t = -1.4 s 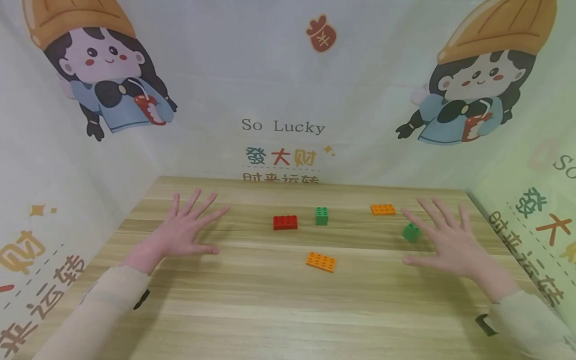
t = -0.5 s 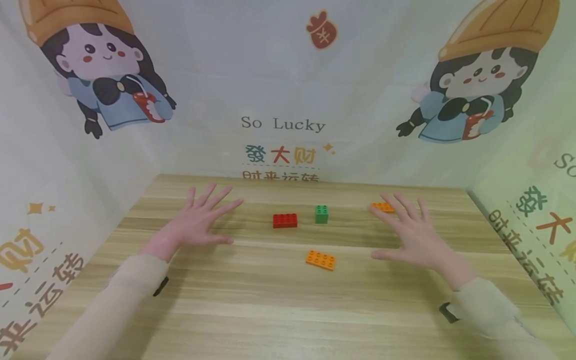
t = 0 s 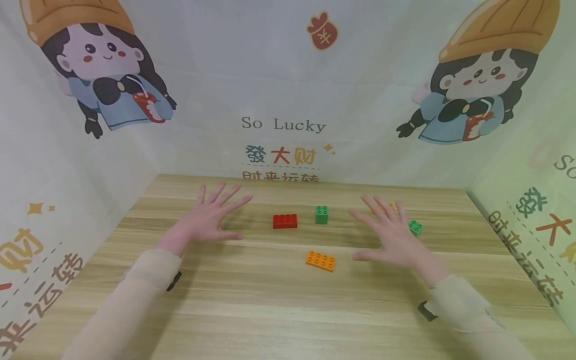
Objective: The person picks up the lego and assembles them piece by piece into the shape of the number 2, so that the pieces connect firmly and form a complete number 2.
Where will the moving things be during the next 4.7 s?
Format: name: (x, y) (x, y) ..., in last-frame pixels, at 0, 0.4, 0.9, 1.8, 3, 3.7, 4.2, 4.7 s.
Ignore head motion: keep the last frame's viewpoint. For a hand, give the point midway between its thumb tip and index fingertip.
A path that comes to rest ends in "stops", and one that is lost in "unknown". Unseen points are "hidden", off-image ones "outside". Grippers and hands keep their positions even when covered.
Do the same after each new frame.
left hand: (244, 213) (247, 212) (255, 209) unknown
right hand: (341, 230) (330, 233) (320, 242) (316, 251) (319, 257) stops

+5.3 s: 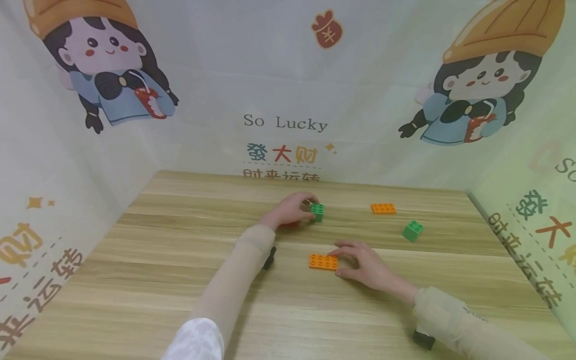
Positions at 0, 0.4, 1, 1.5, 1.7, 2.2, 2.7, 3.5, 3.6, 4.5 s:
green square lego brick: (317, 212) (313, 210) (312, 212) (309, 223) (309, 228) (310, 242) (311, 247) (315, 254) stops
left hand: (310, 208) (305, 206) (304, 208) (301, 219) (301, 223) (303, 234) (303, 240) (306, 247) stops

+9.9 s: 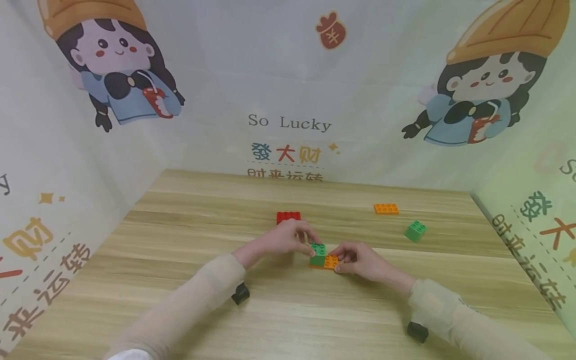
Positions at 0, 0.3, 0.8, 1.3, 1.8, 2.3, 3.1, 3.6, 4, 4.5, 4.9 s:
left hand: (309, 244) (309, 244) (309, 243) (304, 233) (296, 218) (291, 210) (287, 212) (284, 214) (279, 217) stops

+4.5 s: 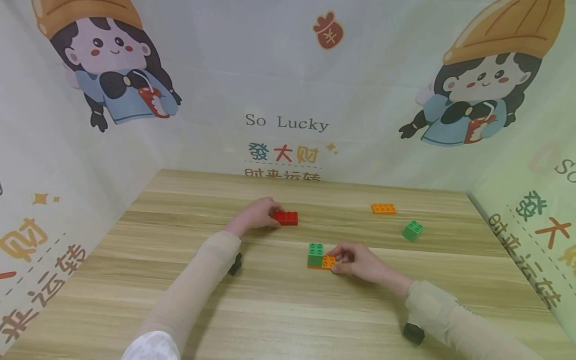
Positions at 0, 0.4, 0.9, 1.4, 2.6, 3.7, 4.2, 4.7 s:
red rectangular lego brick: (285, 218) (285, 216) (286, 215) (289, 213) (301, 213) (316, 220) (320, 223) (321, 227)
left hand: (276, 217) (275, 215) (276, 213) (279, 211) (290, 211) (302, 218) (306, 221) (307, 225)

